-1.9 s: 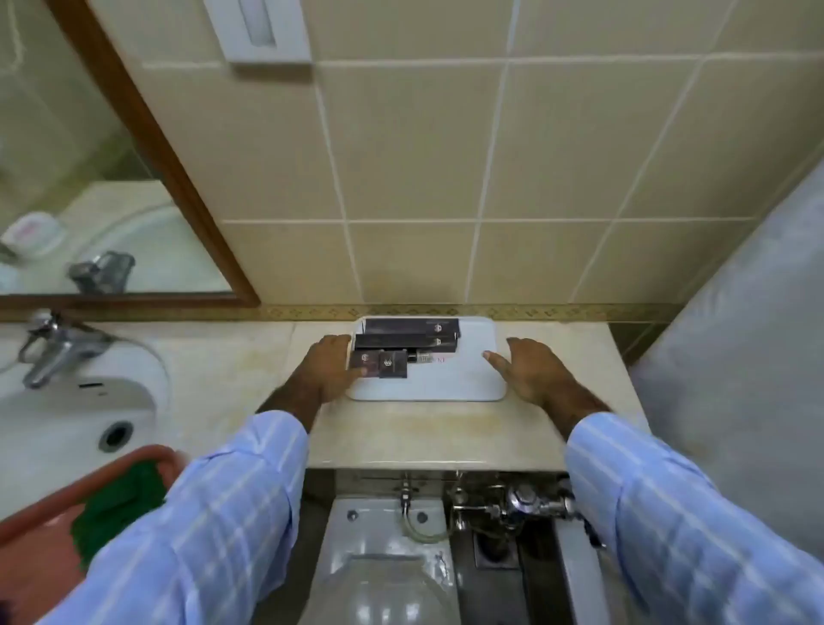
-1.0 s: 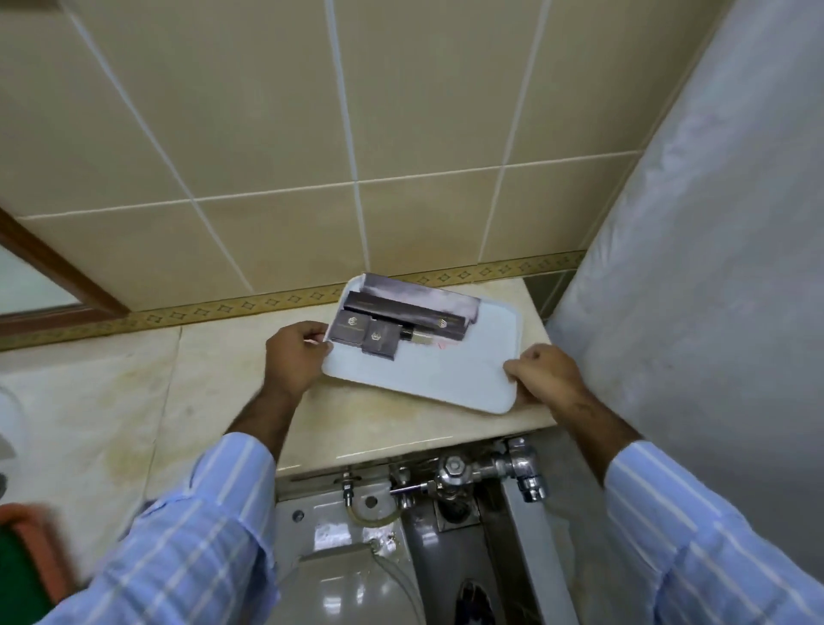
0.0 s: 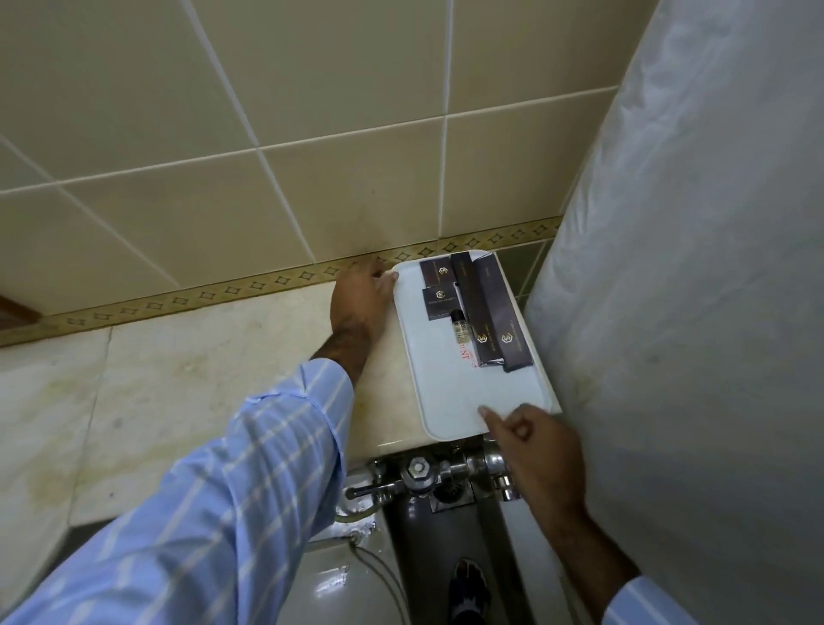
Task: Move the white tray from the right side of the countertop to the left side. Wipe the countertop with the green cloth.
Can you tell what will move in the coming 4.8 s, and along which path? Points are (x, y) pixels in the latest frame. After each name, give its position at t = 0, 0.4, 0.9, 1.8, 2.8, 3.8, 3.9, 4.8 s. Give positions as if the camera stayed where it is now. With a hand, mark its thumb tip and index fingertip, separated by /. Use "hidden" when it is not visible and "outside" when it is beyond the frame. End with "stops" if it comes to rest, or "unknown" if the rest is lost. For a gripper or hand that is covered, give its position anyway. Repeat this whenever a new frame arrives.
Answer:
green cloth: outside outside outside outside (113, 437) (204, 373) (222, 381) (267, 413)
left hand: (392, 273)/(386, 276) (263, 340)/(235, 311) outside outside (154, 449)/(130, 408) (242, 383)/(228, 344) (231, 380)/(220, 344) (151, 391)/(129, 365)
right hand: (487, 407)/(512, 438) (306, 357)/(337, 302) outside outside (283, 330)/(275, 303) (288, 322)/(275, 302) (291, 321)/(277, 304) (237, 403)/(274, 356)

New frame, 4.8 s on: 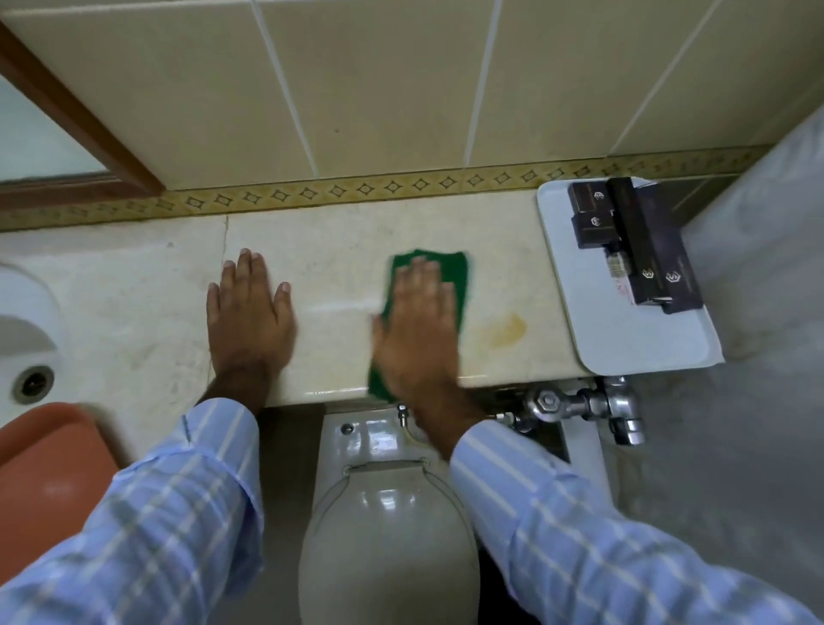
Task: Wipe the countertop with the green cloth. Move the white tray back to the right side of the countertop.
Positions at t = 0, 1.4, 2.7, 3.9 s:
green cloth: (420, 322) (460, 299) (179, 299) (164, 314)
left hand: (281, 286)/(253, 257) (280, 285)/(252, 257) (100, 287)/(61, 279) (560, 210)/(540, 184)
right hand: (380, 308)/(416, 265) (404, 283)/(448, 246) (211, 290)/(212, 278) (707, 356)/(725, 349)

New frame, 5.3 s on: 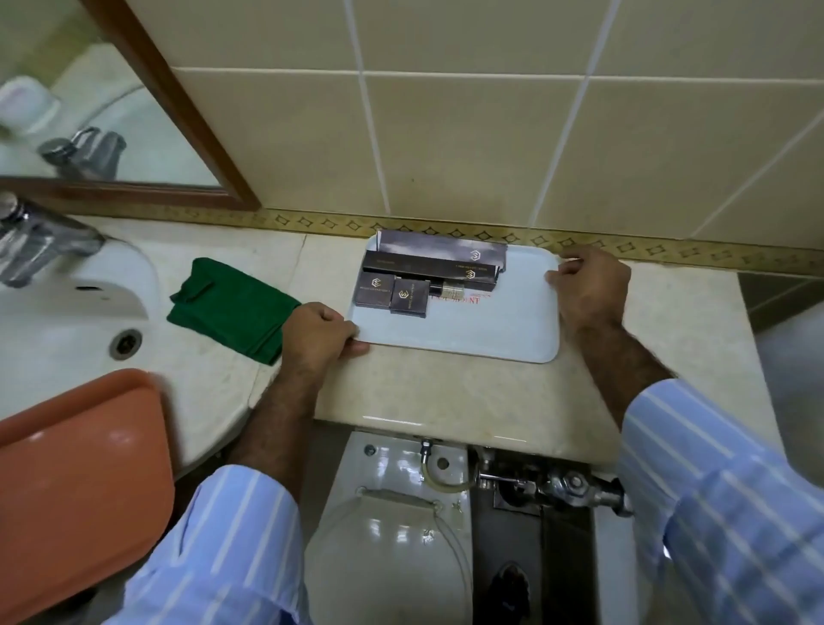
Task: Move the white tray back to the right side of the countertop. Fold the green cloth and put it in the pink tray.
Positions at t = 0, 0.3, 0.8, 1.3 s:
green cloth: (234, 309) (234, 309) (256, 303) (123, 357)
left hand: (355, 332)/(346, 327) (287, 287)/(281, 298) (216, 307)/(193, 312) (46, 343)/(22, 319)
right hand: (551, 276)/(561, 259) (457, 253)/(464, 242) (272, 311)/(287, 295) (73, 426)/(71, 416)

